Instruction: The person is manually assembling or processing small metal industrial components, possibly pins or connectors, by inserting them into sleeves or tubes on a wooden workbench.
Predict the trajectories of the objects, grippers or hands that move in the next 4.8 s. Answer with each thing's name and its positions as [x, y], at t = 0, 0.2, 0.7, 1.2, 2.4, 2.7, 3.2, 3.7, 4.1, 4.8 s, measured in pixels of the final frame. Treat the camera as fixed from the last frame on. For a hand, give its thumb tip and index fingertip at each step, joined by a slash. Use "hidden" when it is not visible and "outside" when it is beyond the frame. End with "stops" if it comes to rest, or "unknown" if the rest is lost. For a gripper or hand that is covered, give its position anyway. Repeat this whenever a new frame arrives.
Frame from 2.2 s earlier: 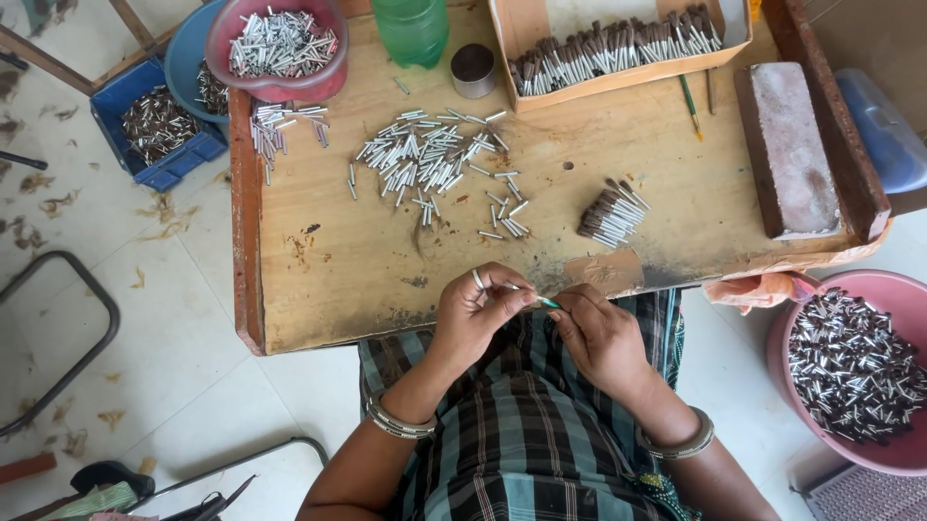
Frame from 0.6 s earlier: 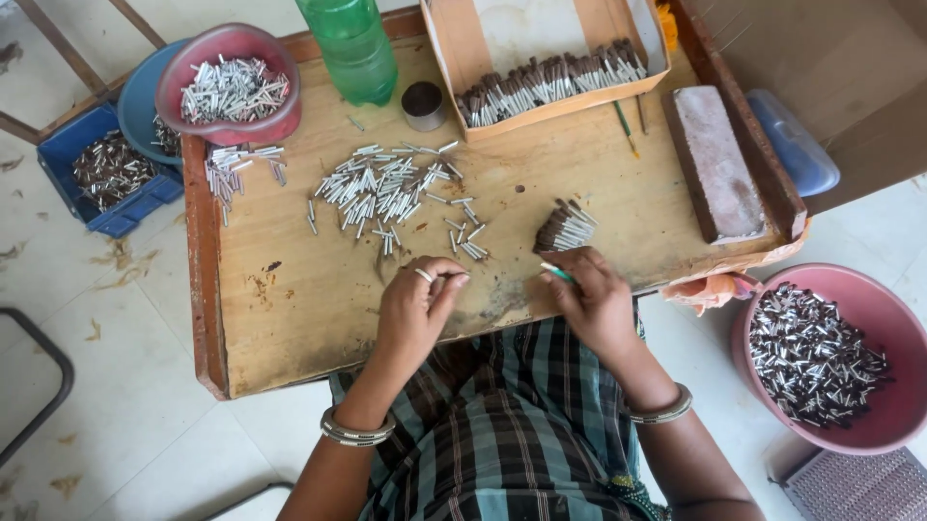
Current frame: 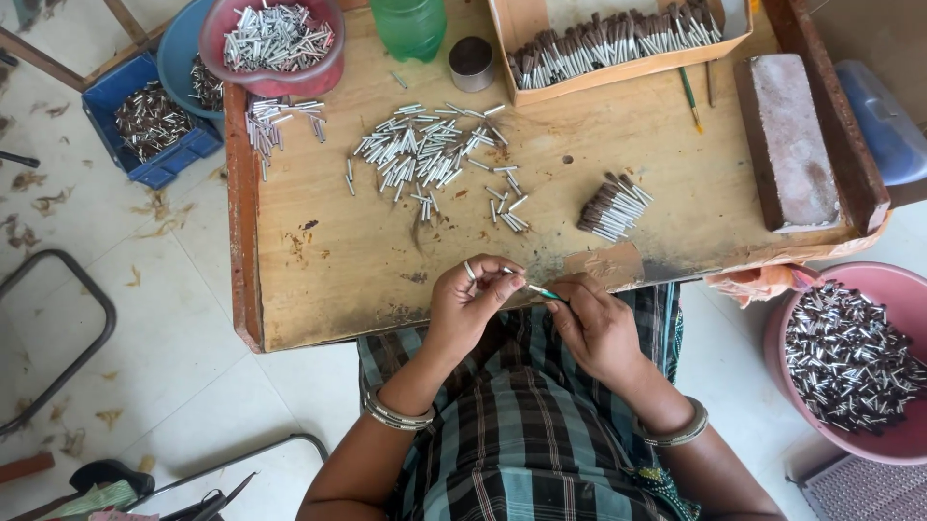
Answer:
green-handled pin tool: [545, 292] [546, 295] [581, 303] [590, 314] [544, 288] [540, 294] [571, 300] [588, 311] [595, 283] [561, 291]
metal ferrule with bristles: [511, 274] [516, 277] [540, 298] [550, 310] hidden hidden hidden hidden hidden hidden
metal ferrule with bristles: hidden hidden hidden hidden hidden [508, 275] [530, 295] [546, 305] [561, 274] hidden
left hand: [519, 283]/[521, 278] [520, 285]/[523, 276] [539, 305]/[547, 293] [549, 316]/[553, 302] [503, 283]/[498, 276] [511, 280]/[512, 272] [528, 298]/[531, 288] [548, 318]/[554, 305] [538, 284]/[542, 267] [524, 282]/[524, 271]
right hand: [550, 306]/[553, 291] [552, 308]/[555, 297] [558, 326]/[561, 311] [560, 320]/[564, 323] [540, 306]/[547, 288] [546, 305]/[550, 292] [554, 319]/[558, 304] [558, 320]/[560, 321] [570, 295]/[570, 289] [537, 291]/[538, 279]

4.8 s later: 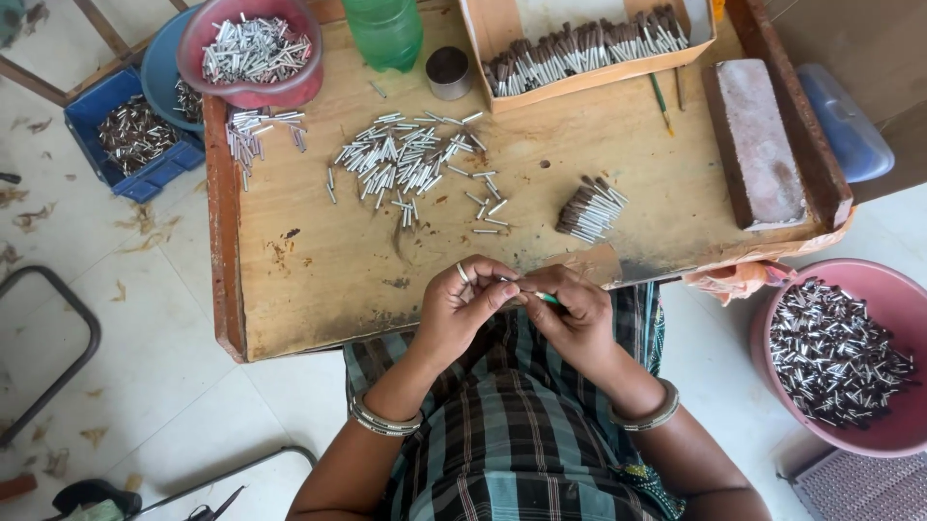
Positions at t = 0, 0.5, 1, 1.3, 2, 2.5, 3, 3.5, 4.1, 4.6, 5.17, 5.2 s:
green-handled pin tool: [546, 297] [535, 298] [554, 306] [559, 333] [586, 269] [564, 259] [550, 271] [549, 294] [534, 297] [537, 307] [557, 325] [563, 322]
metal ferrule with bristles: [507, 282] [502, 280] [497, 287] [521, 297] [558, 264] hidden hidden hidden hidden hidden hidden hidden
metal ferrule with bristles: hidden hidden hidden hidden hidden hidden hidden [503, 280] [506, 284] [503, 293] [529, 308] [536, 313]
left hand: [510, 288]/[509, 277] [501, 283]/[504, 277] [511, 293]/[502, 289] [516, 298]/[523, 300] [519, 276]/[513, 241] [484, 242]/[476, 239] [477, 231]/[474, 219] [516, 285]/[510, 275] [507, 285]/[505, 281] [524, 302]/[518, 297] [522, 304]/[530, 300] [526, 309]/[534, 301]
right hand: [522, 297]/[523, 285] [538, 309]/[543, 296] [543, 319]/[548, 309] [540, 338]/[546, 335] [559, 283]/[558, 276] [563, 258]/[569, 242] [547, 275]/[545, 261] [527, 293]/[526, 279] [543, 310]/[546, 297] [542, 316]/[545, 308] [534, 342]/[536, 325] [535, 341]/[536, 320]

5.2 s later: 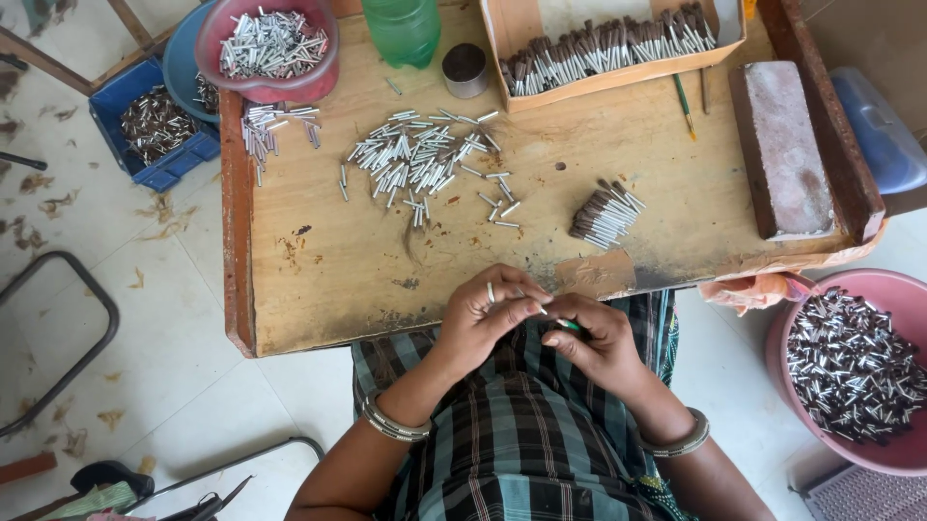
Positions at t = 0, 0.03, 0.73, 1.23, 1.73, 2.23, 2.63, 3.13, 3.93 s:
green-handled pin tool: [568, 324] [573, 320] [608, 221] [558, 296] [548, 291] [571, 298] [585, 308] [604, 263] [550, 285]
metal ferrule with bristles: hidden hidden [498, 230] [523, 281] [514, 273] [528, 292] [552, 301] [577, 257] hidden
left hand: [531, 302]/[540, 298] [536, 307]/[544, 300] [501, 238]/[493, 221] [527, 283]/[527, 272] [517, 280]/[520, 272] [530, 293]/[524, 288] [546, 302]/[556, 292] [520, 253]/[522, 228] [516, 280]/[509, 268]
right hand: [543, 340]/[545, 323] [544, 340]/[546, 318] [606, 225]/[617, 224] [541, 295]/[542, 284] [552, 304]/[557, 293] [555, 318]/[557, 303] [556, 329]/[558, 307] [579, 274]/[577, 271] [542, 302]/[552, 283]

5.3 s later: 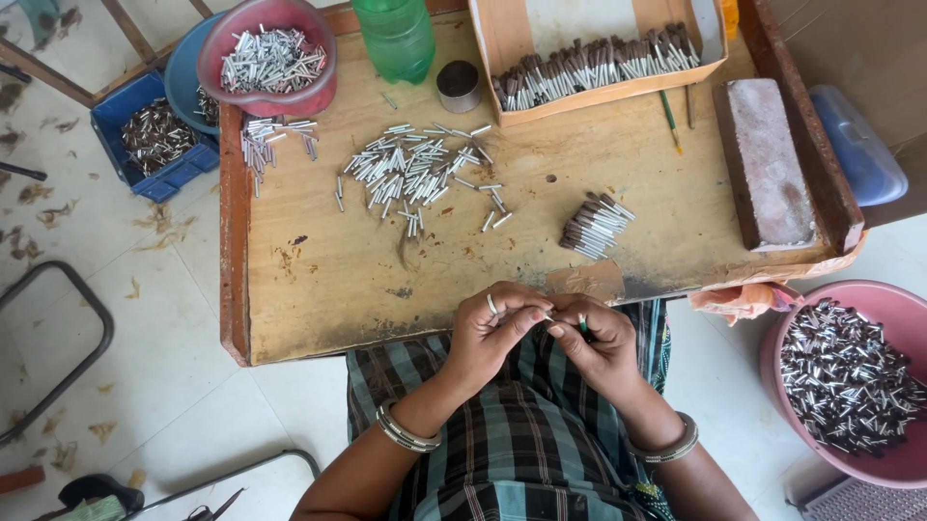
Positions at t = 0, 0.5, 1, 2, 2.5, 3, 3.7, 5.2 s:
green-handled pin tool: [582, 324] [606, 227] [560, 301] [554, 311] [576, 321] [584, 295] [551, 304] [584, 325]
metal ferrule with bristles: hidden [496, 226] [526, 289] [509, 288] [546, 315] [556, 283] hidden hidden
metal ferrule with bristles: [488, 220] [488, 220] [488, 220] [488, 220] [488, 220] [488, 220] [520, 291] [545, 319]
left hand: [540, 315]/[545, 306] [498, 235]/[488, 221] [525, 296]/[527, 286] [518, 298]/[510, 294] [539, 317]/[545, 308] [533, 290]/[529, 267] [527, 298]/[524, 292] [544, 325]/[550, 313]
right hand: [551, 329]/[555, 326] [607, 233]/[613, 224] [535, 298]/[535, 291] [550, 323]/[555, 315] [544, 342]/[544, 321] [562, 303]/[559, 292] [537, 310]/[538, 294] [559, 330]/[564, 331]

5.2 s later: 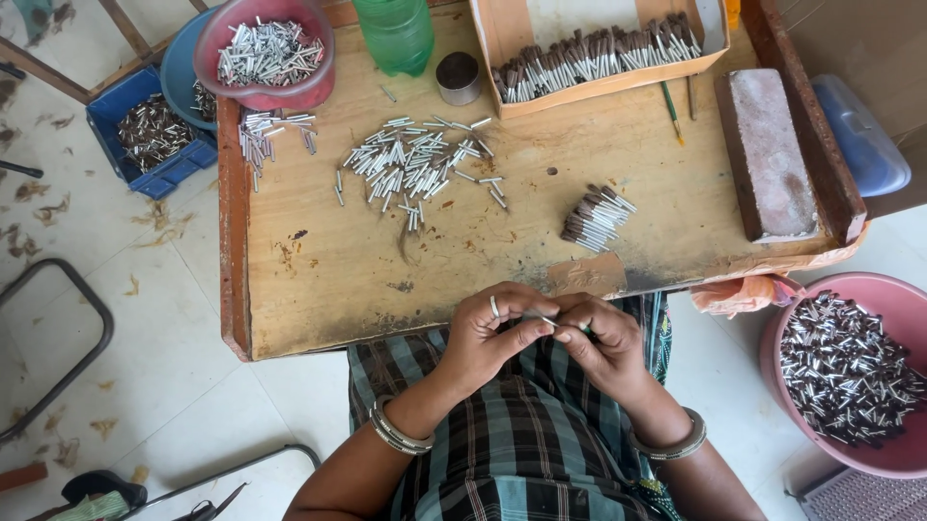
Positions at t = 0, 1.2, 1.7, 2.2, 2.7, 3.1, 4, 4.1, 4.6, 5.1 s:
green-handled pin tool: [584, 324] [596, 209] [627, 202] [572, 207] [526, 276] [514, 287] [506, 307] [518, 305] [535, 311] [546, 293]
metal ferrule with bristles: hidden hidden hidden hidden hidden hidden [455, 287] [468, 292] [492, 309] [522, 287]
bunch of loose metal ferrules: hidden [433, 217] [407, 210] stops
left hand: [543, 324]/[550, 312] [450, 219]/[464, 187] [391, 234]/[377, 225] unknown
right hand: [559, 329]/[564, 329] [572, 228]/[604, 184] [601, 214]/[629, 195] [568, 219]/[583, 206] [528, 284]/[538, 265] [517, 299]/[519, 289] [506, 320]/[509, 308] [504, 325]/[507, 311] [504, 328]/[507, 323] [534, 299]/[537, 292]

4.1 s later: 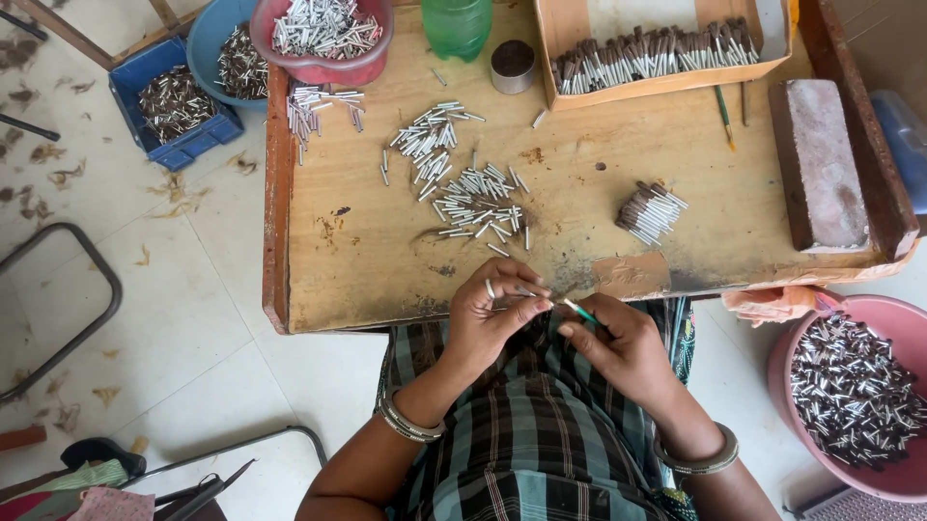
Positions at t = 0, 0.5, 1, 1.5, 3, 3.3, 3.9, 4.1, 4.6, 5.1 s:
green-handled pin tool: [579, 310] [598, 317] [609, 299] [641, 232] [596, 340] [598, 332] [636, 254] [638, 257] [553, 302] [552, 307]
metal ferrule with bristles: [535, 294] [555, 313] [583, 291] hidden hidden hidden hidden hidden hidden hidden
metal ferrule with bristles: hidden hidden hidden hidden [564, 326] [567, 327] [615, 245] hidden hidden hidden
metal ferrule with bristles: hidden hidden hidden hidden hidden hidden hidden [447, 242] [510, 276] [523, 292]
left hand: [540, 301]/[538, 297] [557, 322]/[561, 309] [511, 277]/[508, 267] [472, 253]/[470, 237] [563, 326]/[567, 322] [559, 323]/[565, 311] [449, 240]/[441, 225] [448, 245]/[438, 233] [518, 286]/[516, 277] [532, 297]/[529, 292]
right hand: [564, 330]/[567, 316] [565, 333]/[566, 328] [595, 305]/[599, 298] [628, 244]/[649, 240] [563, 344]/[569, 334] [561, 346]/[564, 333] [626, 263]/[637, 251] [622, 260]/[634, 249] [555, 313]/[559, 299] [557, 320]/[559, 307]

